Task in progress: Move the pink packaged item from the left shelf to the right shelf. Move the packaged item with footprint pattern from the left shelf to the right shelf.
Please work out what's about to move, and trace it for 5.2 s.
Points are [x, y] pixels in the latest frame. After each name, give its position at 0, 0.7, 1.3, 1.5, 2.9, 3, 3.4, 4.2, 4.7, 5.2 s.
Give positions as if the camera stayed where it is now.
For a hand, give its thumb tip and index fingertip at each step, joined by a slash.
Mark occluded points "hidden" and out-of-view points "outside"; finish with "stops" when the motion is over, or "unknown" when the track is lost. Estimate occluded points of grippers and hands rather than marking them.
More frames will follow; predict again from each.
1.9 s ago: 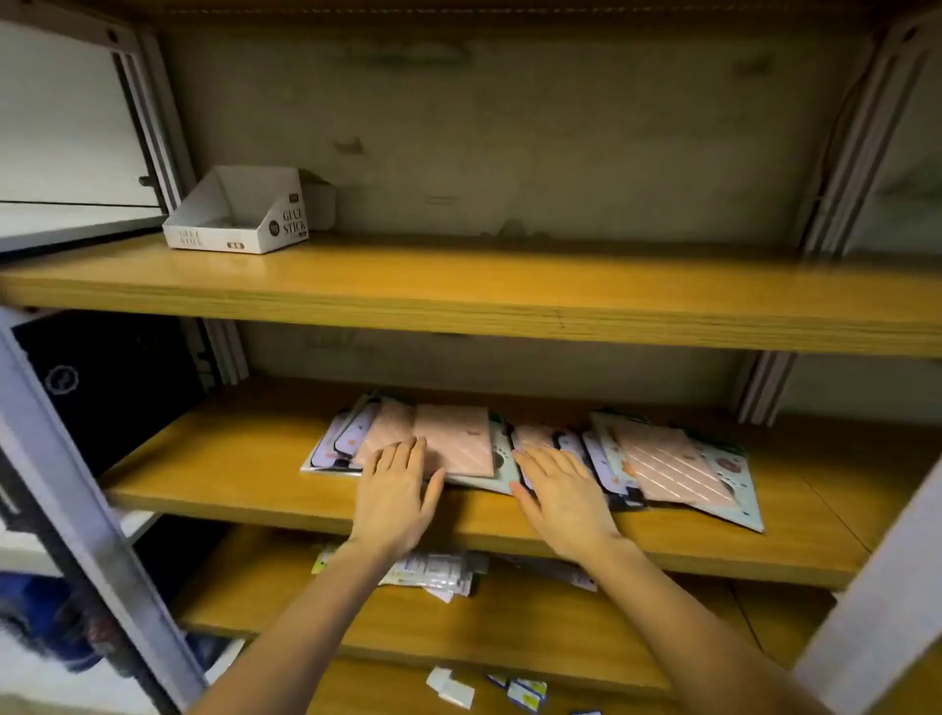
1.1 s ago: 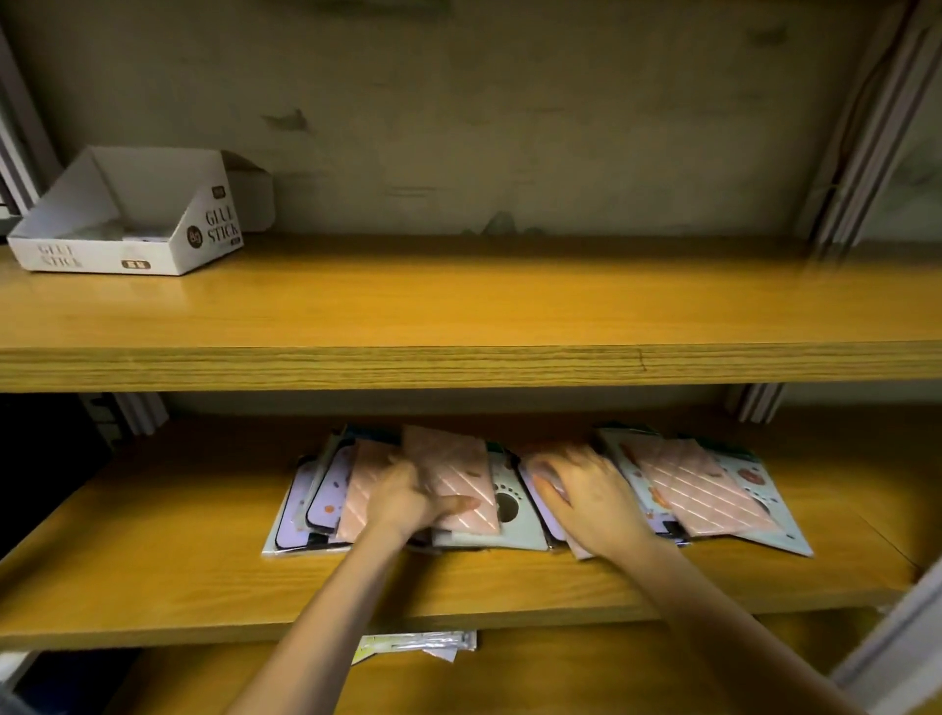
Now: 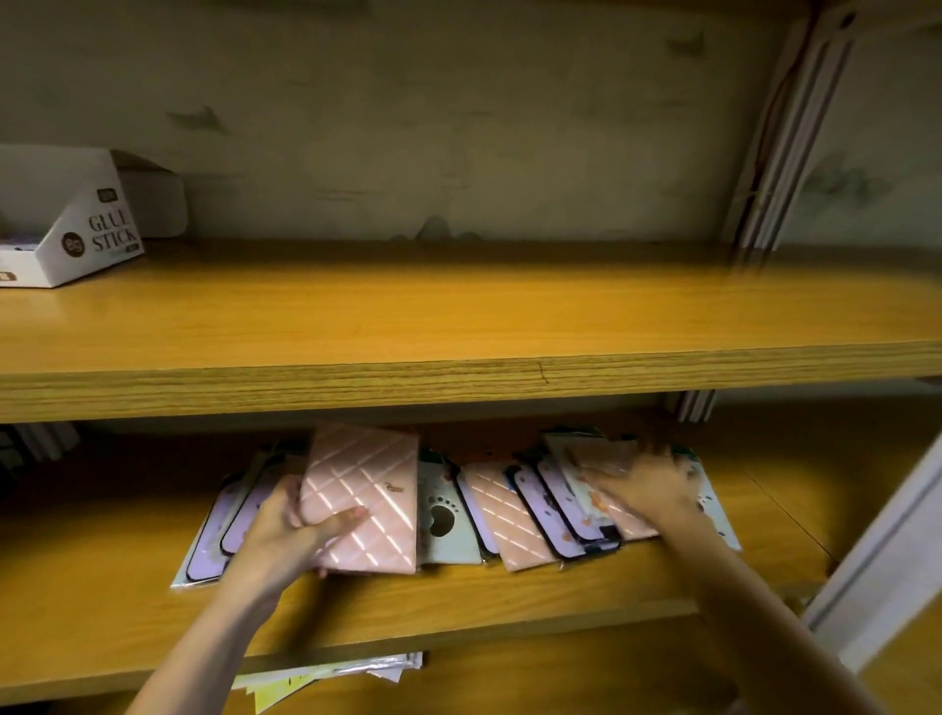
pink quilted packaged item: [362, 498] [540, 527] outside outside outside outside outside stops
pink quilted packaged item: [626, 484] [758, 579] outside outside outside outside outside outside stops
left hand: [366, 511]/[336, 487] [538, 537]/[517, 505] outside outside outside outside outside outside outside outside
right hand: [580, 468]/[636, 450] [781, 555]/[792, 562] outside outside outside outside outside outside outside outside

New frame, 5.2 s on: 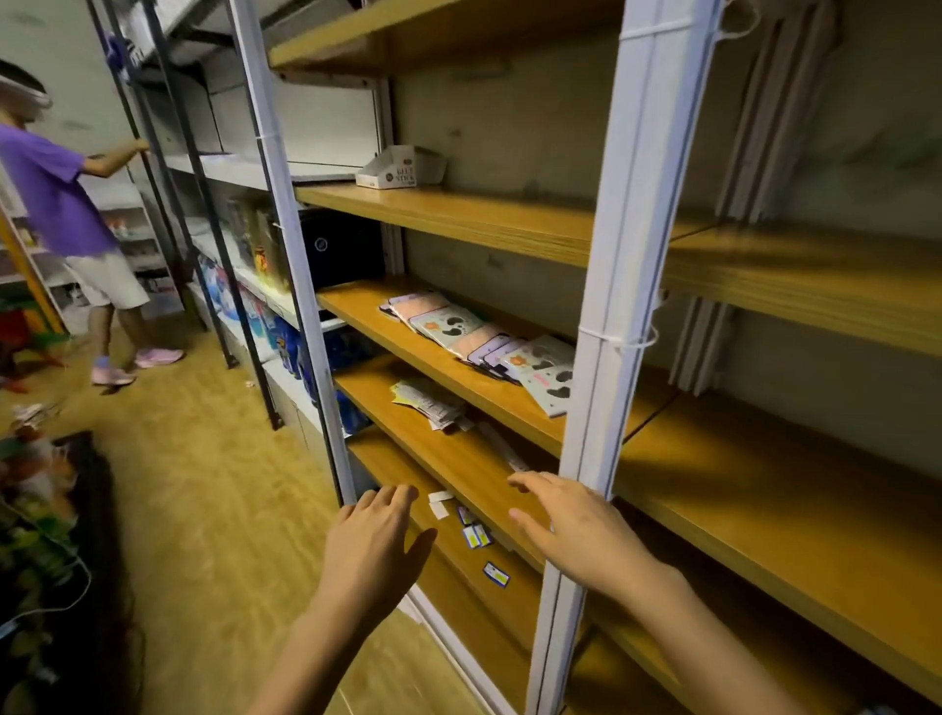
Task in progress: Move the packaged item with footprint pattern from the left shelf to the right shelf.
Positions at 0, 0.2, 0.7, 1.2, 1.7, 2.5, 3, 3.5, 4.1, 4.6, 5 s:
footprint pattern packet with orange bear: [537, 358] [537, 358] [537, 358] [537, 358] [537, 358] [547, 353] [479, 334] [445, 365] [578, 505] outside outside
footprint pattern packet with BEAR lettering: [556, 385] [556, 385] [556, 385] [571, 381] [565, 391] [555, 388] [515, 396] [495, 450] [715, 713] outside outside
left hand: [445, 515]/[428, 476] [433, 461]/[422, 430] [465, 370]/[466, 352] [495, 338]/[502, 330] [492, 337]/[499, 329] [544, 369]/[554, 340] [472, 332]/[483, 333] [438, 367]/[455, 366] [576, 506]/[589, 483] outside/[934, 588] outside
right hand: [505, 498]/[498, 459] [481, 433]/[481, 409] [508, 369]/[533, 359] [522, 354]/[592, 369] [530, 373]/[604, 363] [545, 375]/[596, 350] [500, 380]/[544, 374] [491, 440]/[519, 417] [717, 708]/[795, 687] outside outside

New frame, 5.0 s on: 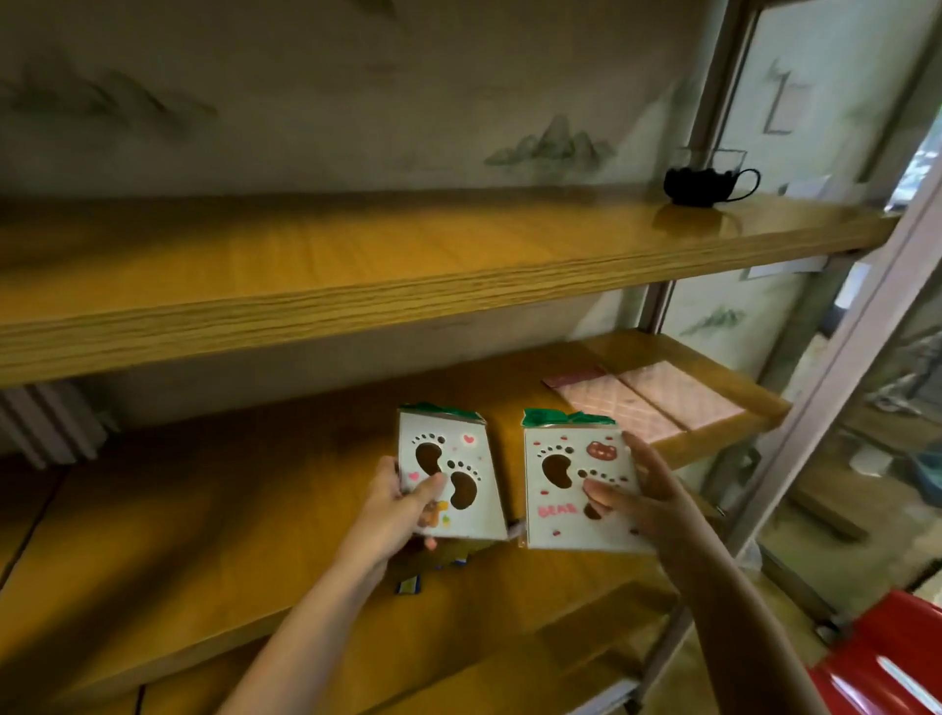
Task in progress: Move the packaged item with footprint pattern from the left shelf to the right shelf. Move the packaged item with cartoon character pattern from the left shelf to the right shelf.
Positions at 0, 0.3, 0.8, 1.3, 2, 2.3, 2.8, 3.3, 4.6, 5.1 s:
footprint pattern packet with orange bear: [449, 473] [465, 452] [475, 454] [461, 455] stops
footprint pattern packet with BEAR lettering: [580, 484] [569, 446] [542, 428] stops
left hand: [445, 473]/[427, 465] [463, 449]/[446, 443] [478, 446]/[425, 461] [424, 471]/[383, 469] outside unknown
right hand: [584, 488]/[605, 429] [573, 443]/[577, 398] [553, 421]/[548, 384] [503, 431]/[480, 397] outside unknown

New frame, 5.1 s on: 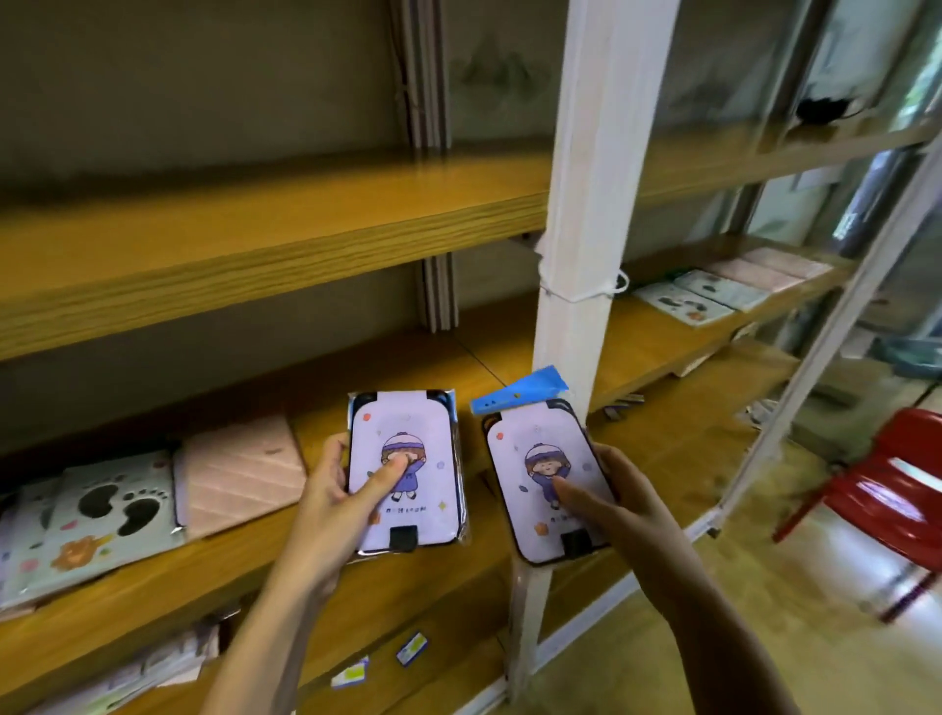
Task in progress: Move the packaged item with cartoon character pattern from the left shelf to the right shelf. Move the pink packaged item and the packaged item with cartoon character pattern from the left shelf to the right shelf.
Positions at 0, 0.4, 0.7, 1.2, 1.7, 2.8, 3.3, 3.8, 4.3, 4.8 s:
purple cartoon character packet: [403, 472] [637, 470] [710, 439] [647, 346] [581, 343] stops
purple cartoon character packet: [549, 475] [753, 451] [830, 421] [757, 345] [663, 317] [627, 326] stops
left hand: [402, 453]/[386, 430] [633, 452]/[613, 433] [713, 422]/[677, 403] [650, 336]/[625, 328] [587, 331]/[545, 333] [649, 415]/[642, 417] [594, 567]/[561, 576] [396, 706]/[344, 701] [167, 609]/[143, 595] [121, 540]/[104, 523]
right hand: [553, 487]/[556, 449] [779, 462]/[763, 431] [859, 427]/[837, 401] [772, 338]/[759, 331] [674, 309]/[669, 300] [676, 373]/[642, 365] [616, 495]/[562, 487] [442, 581]/[392, 546] [260, 483]/[301, 436] [183, 525]/[254, 414]

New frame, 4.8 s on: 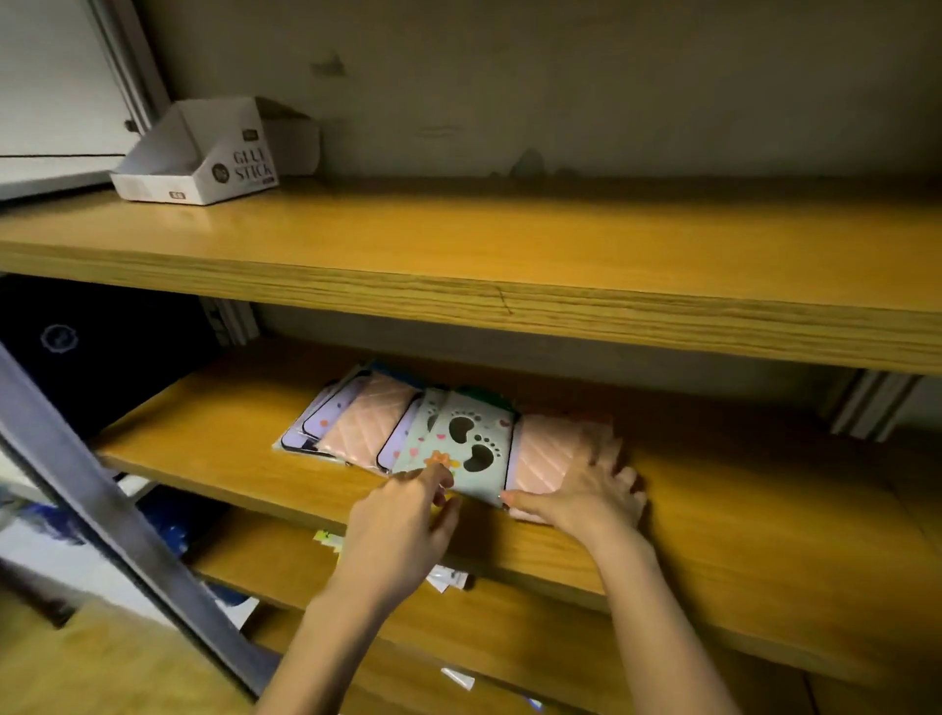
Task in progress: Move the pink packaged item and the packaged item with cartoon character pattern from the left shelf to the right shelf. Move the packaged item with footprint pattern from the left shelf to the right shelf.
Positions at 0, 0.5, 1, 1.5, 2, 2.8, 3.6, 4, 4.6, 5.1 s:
purple cartoon character packet: hidden [550, 459] [582, 469] [590, 486] outside outside outside outside outside outside
pink quilted packaged item: [556, 463] [639, 482] [725, 535] [743, 592] outside hidden outside outside outside outside
left hand: [469, 482]/[463, 457] [511, 463]/[512, 444] [613, 510]/[547, 412] [597, 481]/[581, 455] [801, 714]/[773, 654] outside outside outside outside outside
right hand: [500, 490]/[588, 425] [646, 467]/[675, 454] [741, 519]/[773, 502] [775, 590]/[784, 573] outside unknown

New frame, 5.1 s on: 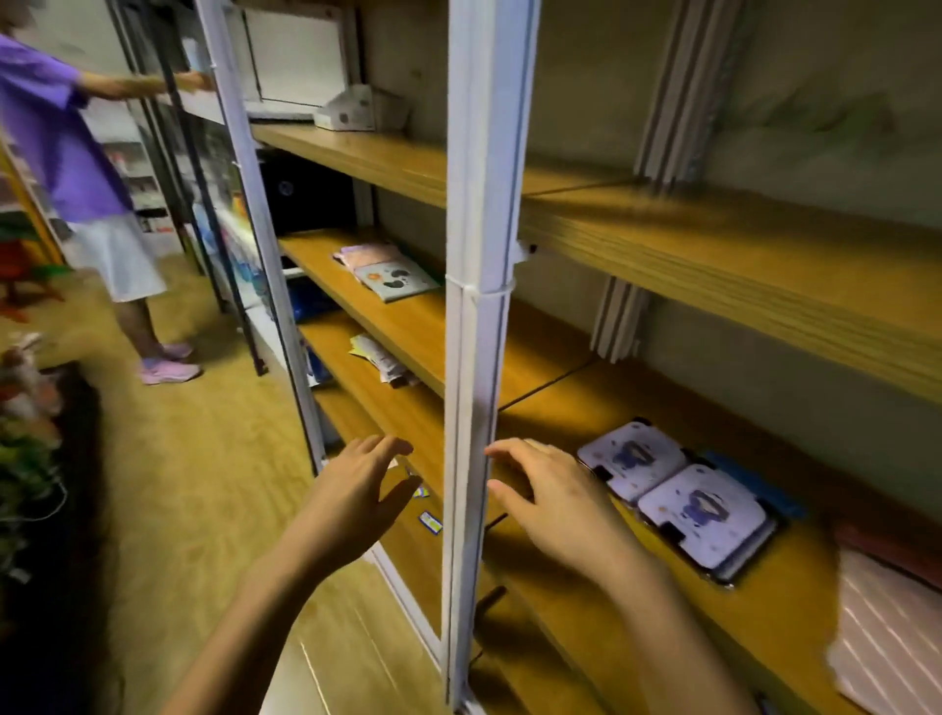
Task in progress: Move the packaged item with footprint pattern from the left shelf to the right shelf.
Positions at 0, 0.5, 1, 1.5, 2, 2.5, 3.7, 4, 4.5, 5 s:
footprint pattern packet with BEAR lettering: [374, 258] [374, 258] [374, 258] [374, 258] [374, 258] [381, 262] [364, 271] [352, 299] [359, 417] [558, 561]
footprint pattern packet with orange bear: [396, 279] [396, 279] [396, 279] [396, 279] [396, 276] [414, 293] [370, 315] [340, 356] [323, 569] outside
left hand: [427, 469]/[420, 436] [272, 378]/[282, 358] [275, 317]/[285, 302] [322, 270]/[331, 262] [340, 247]/[350, 243] [372, 252]/[377, 253] [360, 255]/[366, 255] [347, 280]/[359, 279] [352, 388]/[374, 387] [558, 522]/[575, 504]
right hand: [486, 468]/[478, 432] [328, 367]/[337, 346] [345, 308]/[359, 302] [363, 269]/[408, 270] [363, 266]/[423, 264] [402, 278]/[431, 279] [347, 291]/[379, 306] [311, 329]/[350, 342] [254, 521]/[345, 573] outside

